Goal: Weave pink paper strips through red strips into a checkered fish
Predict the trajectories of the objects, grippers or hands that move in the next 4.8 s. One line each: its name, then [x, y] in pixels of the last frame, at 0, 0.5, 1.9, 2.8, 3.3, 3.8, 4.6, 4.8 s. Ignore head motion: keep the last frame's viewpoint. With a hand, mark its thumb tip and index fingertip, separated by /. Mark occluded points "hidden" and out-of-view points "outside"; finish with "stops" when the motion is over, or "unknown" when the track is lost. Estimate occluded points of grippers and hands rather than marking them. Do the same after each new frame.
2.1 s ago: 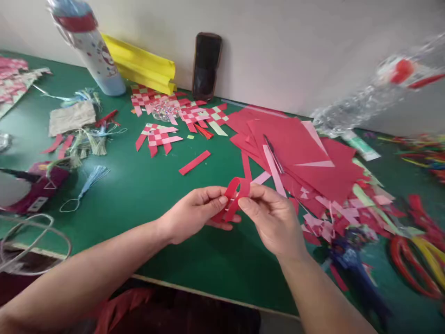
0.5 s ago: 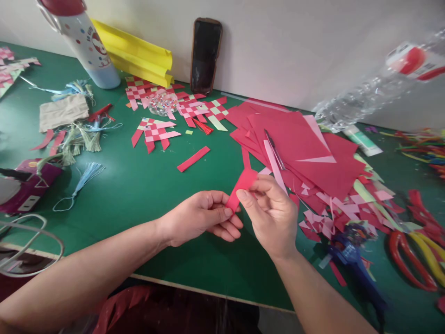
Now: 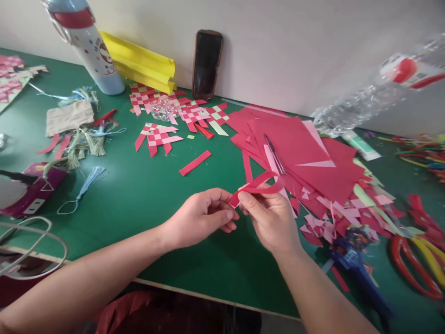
red paper strip: [256, 186] [254, 186] [254, 187] [254, 188] [252, 190] [250, 193] stops
left hand: [243, 213]/[238, 210] [239, 203]/[232, 209] [232, 200]/[230, 204] [240, 202]/[229, 208] [240, 201]/[230, 207] [240, 205]/[235, 208] [234, 204]/[231, 212] [236, 204]/[231, 211]
right hand: [239, 193]/[240, 197] [239, 194]/[237, 197] [234, 194]/[231, 202] [244, 189]/[244, 194] [253, 184]/[255, 193] [237, 194]/[241, 203] [260, 184]/[261, 193] [268, 180]/[270, 190]

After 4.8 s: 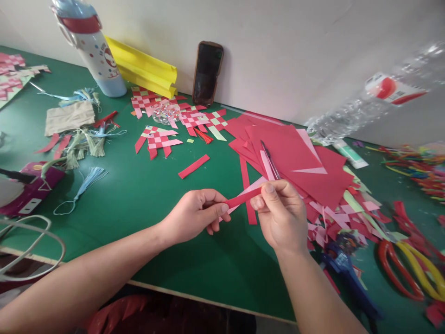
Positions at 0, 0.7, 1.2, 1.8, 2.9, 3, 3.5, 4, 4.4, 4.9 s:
red paper strip: [244, 198] [245, 193] [244, 193] [253, 196] [255, 197] [256, 199] [237, 196] [235, 198] [239, 193] [205, 167]
left hand: [233, 207]/[228, 214] [235, 198]/[225, 206] [232, 199]/[225, 205] [235, 203]/[228, 208] [239, 204]/[227, 208] [238, 204]/[228, 209] [233, 206]/[226, 206] [229, 203]/[225, 211] [227, 199]/[221, 209] [191, 171]/[192, 177]
right hand: [264, 185]/[266, 194] [270, 182]/[270, 191] [271, 181]/[269, 190] [234, 196]/[234, 203] [232, 199]/[233, 195] [231, 200]/[233, 200] [255, 187]/[252, 187] [246, 187]/[243, 192] [259, 181]/[257, 185] [289, 173]/[287, 170]

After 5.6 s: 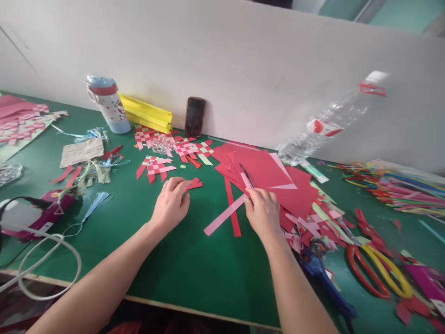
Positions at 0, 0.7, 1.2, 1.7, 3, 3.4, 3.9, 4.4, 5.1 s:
red paper strip: [232, 204] [209, 210] [213, 212] [210, 215] [214, 207] [220, 216] [226, 214] [226, 211] [236, 209]
left hand: [184, 192]/[192, 182] [203, 210]/[207, 200] [203, 210]/[202, 211] [203, 210]/[203, 206] [210, 206]/[208, 212] [218, 217]/[213, 220] [219, 214]/[214, 210] [220, 217]/[215, 220] [220, 220]/[216, 220]
right hand: [247, 197]/[246, 190] [220, 213]/[214, 212] [221, 211]/[215, 205] [217, 214]/[211, 207] [223, 211]/[213, 206] [219, 213]/[213, 209] [227, 208]/[223, 208] [219, 210]/[215, 212] [220, 209]/[219, 213]

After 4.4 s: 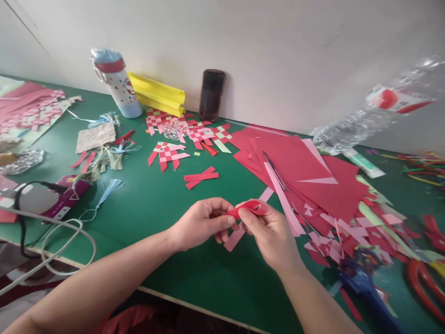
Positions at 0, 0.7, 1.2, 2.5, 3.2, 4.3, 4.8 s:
red paper strip: [247, 208] [260, 206] [259, 204] [252, 206] [248, 207] [251, 209] [251, 205]
left hand: [243, 218]/[235, 218] [243, 221]/[236, 219] [241, 215]/[235, 219] [241, 216]/[232, 223] [234, 216]/[232, 226] [233, 216]/[232, 228] [235, 217]/[231, 217]
right hand: [241, 207]/[235, 209] [241, 207]/[239, 211] [240, 207]/[240, 212] [263, 195]/[273, 209] [236, 212]/[236, 206] [238, 207]/[239, 213] [251, 201]/[250, 206]

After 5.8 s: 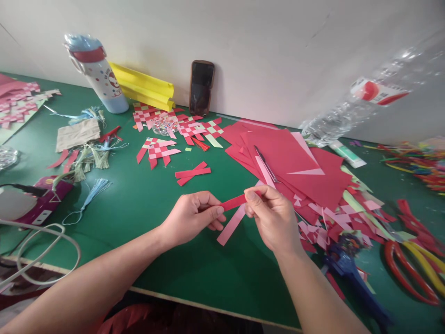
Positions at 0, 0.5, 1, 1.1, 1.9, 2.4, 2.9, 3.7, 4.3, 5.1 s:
red paper strip: [234, 202] [223, 205] [231, 205] [233, 203] [234, 223] [241, 198] [243, 198] [243, 199] [237, 197] [242, 202]
left hand: [229, 209]/[221, 214] [228, 208]/[227, 202] [225, 209]/[221, 218] [225, 208]/[220, 218] [226, 219]/[220, 232] [227, 202]/[230, 210] [235, 219]/[230, 212] [230, 206]/[224, 213] [227, 203]/[220, 211] [229, 207]/[221, 214]
right hand: [246, 192]/[245, 196] [236, 198]/[236, 204] [241, 194]/[238, 200] [245, 192]/[236, 196] [231, 229]/[232, 225] [246, 192]/[245, 196] [235, 197]/[235, 203] [235, 196]/[233, 204] [252, 187]/[250, 195] [232, 200]/[234, 205]

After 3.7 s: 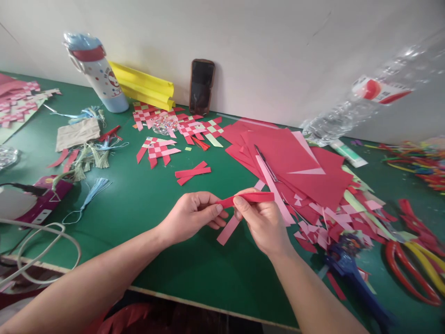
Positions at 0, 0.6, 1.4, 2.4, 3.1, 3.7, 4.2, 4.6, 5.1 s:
red paper strip: [243, 199] [237, 197] [242, 202] [190, 170] stops
single pink paper strip: [232, 225] [232, 225] [232, 225] [232, 225] [249, 225] [265, 231] [277, 227] [306, 219] [306, 219]
bunch of pink paper strips: [274, 189] [274, 189] [274, 189] [274, 189] [265, 191] [253, 180] [269, 168] [262, 256] [225, 265]
left hand: [230, 206]/[224, 212] [227, 203]/[220, 211] [229, 207]/[221, 214] [180, 169]/[173, 156] [187, 174]/[187, 160] [198, 183]/[203, 177] [208, 190]/[216, 174] [216, 193]/[234, 183] [204, 187]/[215, 185]
right hand: [235, 195]/[233, 203] [252, 187]/[251, 195] [232, 199]/[234, 205] [257, 197]/[251, 186] [262, 196]/[257, 188] [265, 192]/[257, 186] [266, 182]/[263, 187] [231, 206]/[236, 216] [224, 238]/[228, 237]

